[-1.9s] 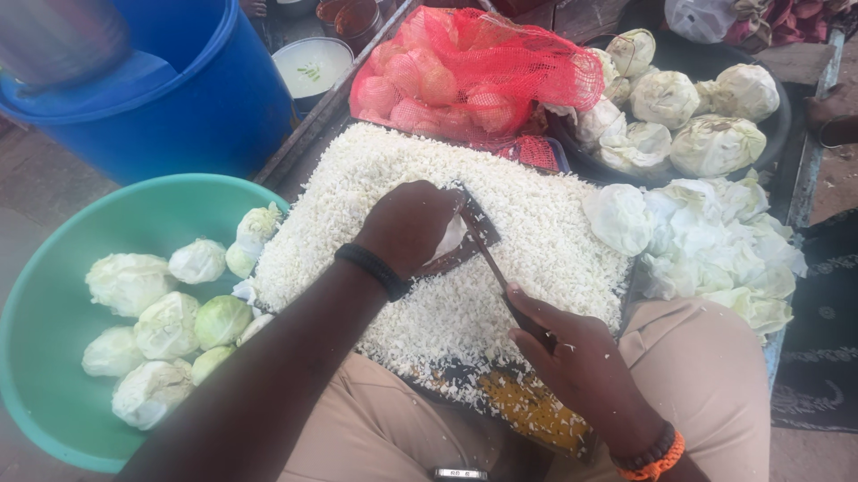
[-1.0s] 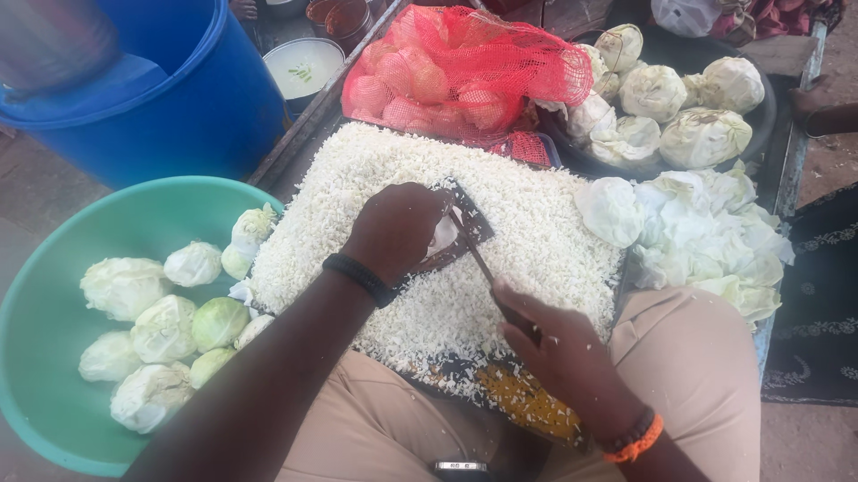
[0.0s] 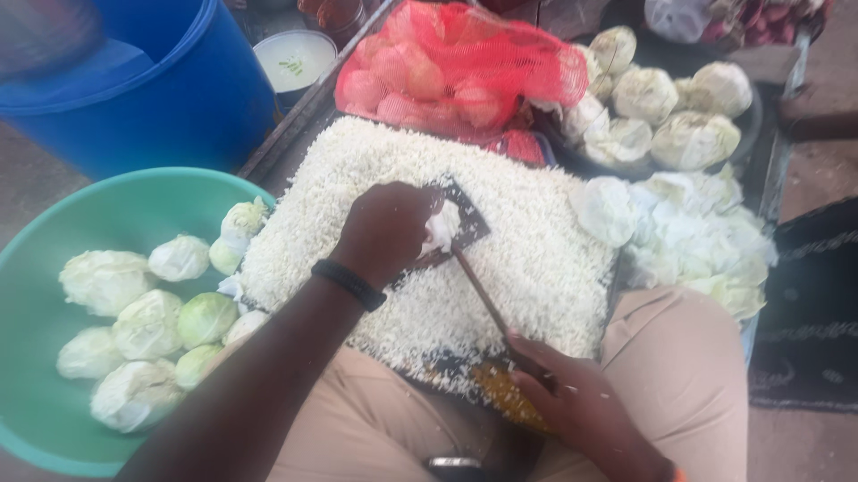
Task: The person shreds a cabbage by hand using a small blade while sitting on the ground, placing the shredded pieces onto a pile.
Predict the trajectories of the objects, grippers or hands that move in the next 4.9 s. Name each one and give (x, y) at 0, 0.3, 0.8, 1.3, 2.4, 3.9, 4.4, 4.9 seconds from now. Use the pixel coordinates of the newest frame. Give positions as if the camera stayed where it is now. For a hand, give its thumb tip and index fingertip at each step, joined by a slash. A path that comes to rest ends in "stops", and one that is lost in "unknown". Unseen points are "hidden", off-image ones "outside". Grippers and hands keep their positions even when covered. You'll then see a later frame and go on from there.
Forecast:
long knife with dark handle: (491, 311) (481, 274) (480, 291) (483, 306) (499, 313) (484, 324) (486, 316) (480, 316)
left hand: (427, 223)/(434, 207) (424, 230)/(422, 209) (428, 231)/(422, 210) (425, 232)/(420, 209) (424, 241)/(414, 225) (413, 241)/(401, 228) (403, 242)/(405, 231) (405, 240)/(405, 234)
right hand: (509, 372)/(503, 322) (497, 330)/(491, 288) (499, 344)/(493, 301) (500, 358)/(495, 311) (521, 383)/(517, 331) (509, 392)/(504, 339) (506, 381)/(499, 339) (501, 375)/(489, 333)

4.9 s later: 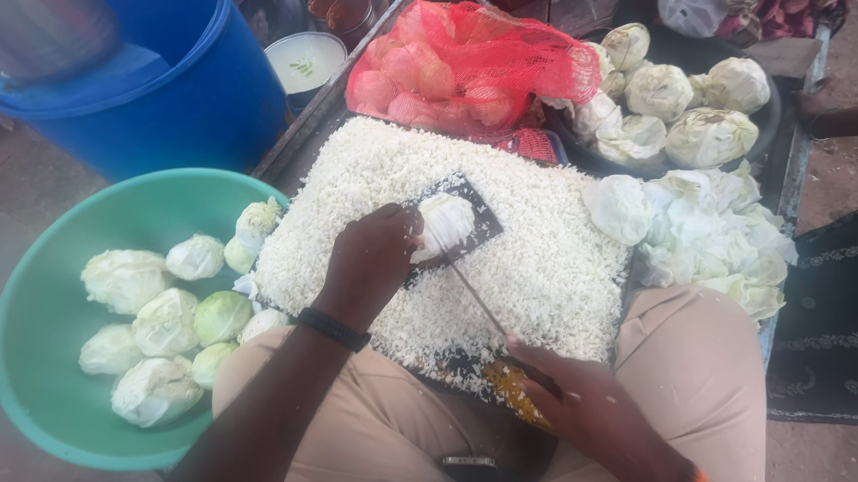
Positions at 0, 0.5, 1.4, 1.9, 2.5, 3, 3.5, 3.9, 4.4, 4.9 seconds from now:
long knife with dark handle: (491, 316) (492, 316) (466, 290) (464, 288) (472, 292) (470, 298) (470, 300) (591, 283) (547, 211) (545, 211)
left hand: (415, 239)/(415, 233) (411, 240)/(414, 244) (405, 243)/(409, 243) (403, 243)/(407, 239) (407, 248)/(410, 246) (406, 252)/(410, 253) (404, 251)/(409, 250) (451, 264)/(405, 204) (510, 322)/(446, 230) (504, 311)/(450, 233)
right hand: (511, 376)/(499, 333) (517, 379)/(505, 334) (496, 350)/(478, 301) (502, 348)/(479, 298) (503, 345)/(480, 296) (500, 350)/(480, 305) (497, 347)/(480, 304) (592, 360)/(606, 311) (565, 286)/(575, 239) (562, 287)/(577, 241)

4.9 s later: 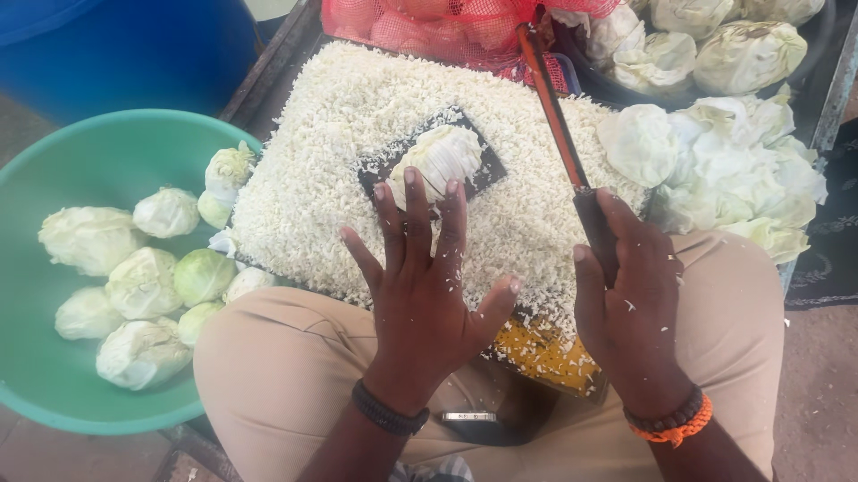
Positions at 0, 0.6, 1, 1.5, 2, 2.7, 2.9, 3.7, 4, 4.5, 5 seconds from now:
long knife with dark handle: (568, 158) (575, 162) (569, 160) (559, 301) (531, 276) (529, 231) (512, 231) (491, 242) (533, 263) (525, 211) (511, 203)
white cabbage wedge: (434, 165) (434, 165) (434, 165) (434, 165) (434, 165) (464, 155) (460, 165) (459, 164) (459, 155) (476, 175) (472, 173)
left hand: (515, 279)/(452, 188) (529, 293)/(458, 190) (527, 297)/(464, 194) (425, 246)/(393, 184) (434, 249)/(390, 190) (471, 196)/(449, 140) (443, 213)/(449, 134) (442, 207)/(420, 172) (452, 221)/(448, 91) (475, 205)/(467, 145) (461, 191)/(464, 147)
right hand: (584, 250)/(607, 196) (587, 255)/(613, 201) (581, 254)/(610, 205) (563, 360)/(584, 321) (548, 371)/(565, 334) (535, 287)/(539, 237) (522, 288)/(523, 243) (494, 293)/(500, 244) (543, 344)/(548, 288) (527, 261)/(528, 211) (529, 261)/(527, 218)

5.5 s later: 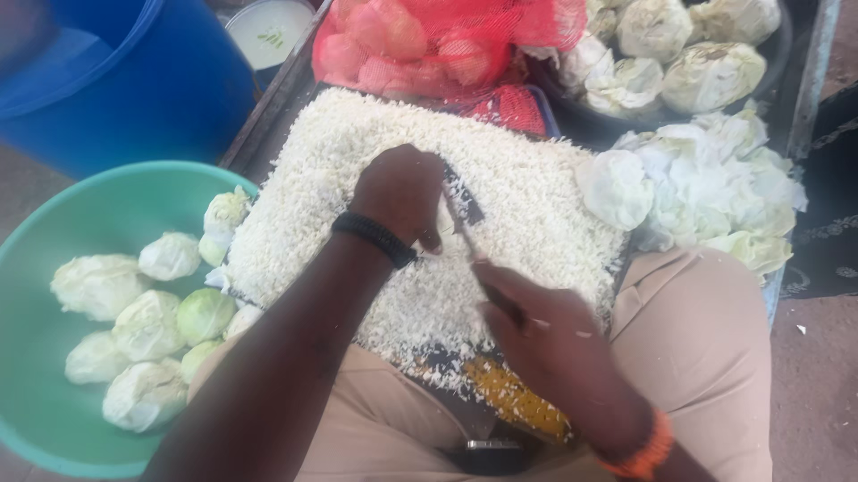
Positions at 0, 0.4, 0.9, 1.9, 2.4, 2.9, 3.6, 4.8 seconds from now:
long knife with dark handle: (472, 252) (464, 241) (461, 248) (457, 245) (483, 220) (452, 245) (456, 242) (451, 252)
white cabbage wedge: (438, 217) (435, 219) (434, 221) (427, 220) (429, 208) (424, 241) stops
left hand: (430, 244)/(428, 195) (432, 246)/(423, 191) (430, 245)/(418, 196) (430, 243)/(413, 191) (433, 255)/(408, 194) (419, 246)/(416, 196) (420, 241)/(408, 191) (418, 244)/(401, 193)
right hand: (494, 302)/(488, 258) (480, 287)/(472, 245) (474, 287)/(462, 247) (472, 308)/(465, 260) (489, 276)/(496, 221) (476, 289)/(466, 251) (476, 293)/(471, 249) (464, 297)/(455, 255)

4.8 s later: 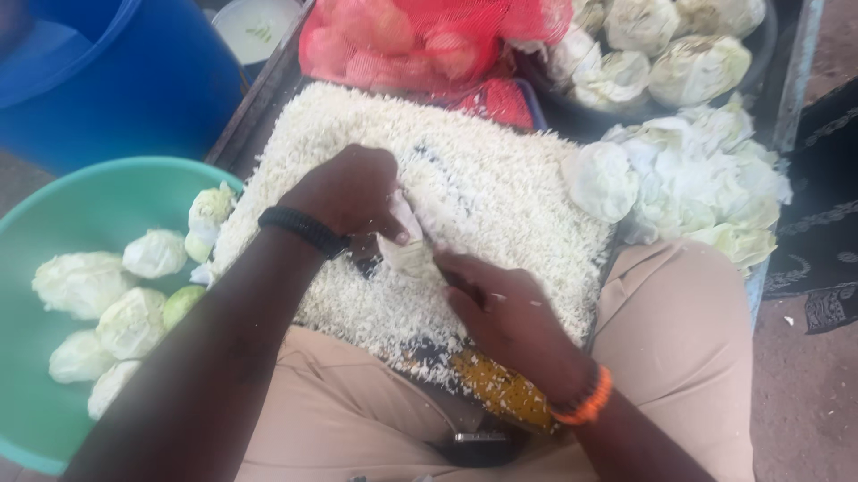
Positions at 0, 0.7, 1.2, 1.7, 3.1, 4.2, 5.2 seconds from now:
long knife with dark handle: (432, 249) (419, 261) (467, 232) (466, 237) (425, 256) (435, 238) (412, 251)
white cabbage wedge: (405, 237) (396, 230) (391, 220) (399, 230) (402, 237) (417, 210) (406, 226)
left hand: (401, 241)/(383, 191) (403, 226)/(380, 200) (408, 242)/(387, 203) (396, 227)/(387, 189) (397, 216)/(396, 195) (405, 181)/(406, 171) (399, 191)/(399, 176)
right hand: (444, 294)/(436, 252) (427, 292)/(419, 258) (479, 301)/(484, 245) (475, 292)/(474, 245) (436, 303)/(431, 261) (443, 289)/(448, 244) (419, 296)/(417, 254)

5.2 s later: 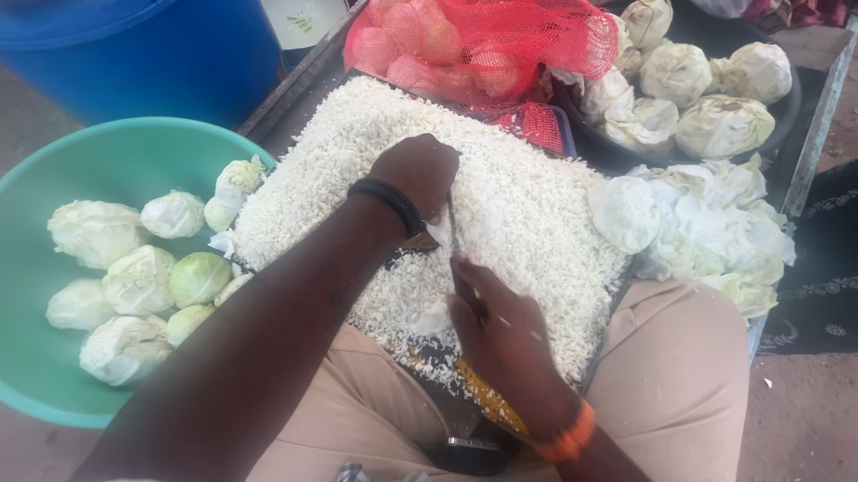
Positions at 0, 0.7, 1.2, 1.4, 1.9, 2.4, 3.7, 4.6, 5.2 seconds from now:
long knife with dark handle: (454, 252) (457, 244) (476, 248) (465, 248) (459, 249) (462, 260) (475, 247) (470, 251) (462, 242)
left hand: (438, 193)/(440, 179) (436, 205)/(436, 185) (418, 214)/(405, 193) (433, 195)/(425, 180) (430, 194)/(431, 178) (438, 211)/(422, 180) (432, 204)/(428, 181) (424, 204)/(422, 181) (422, 204)/(413, 191)
right hand: (455, 297)/(459, 255) (461, 290)/(462, 253) (474, 310)/(488, 252) (479, 297)/(479, 252) (472, 288)/(467, 248) (464, 286)/(461, 249) (491, 306)/(486, 261) (486, 315)/(480, 267) (472, 291)/(471, 247)

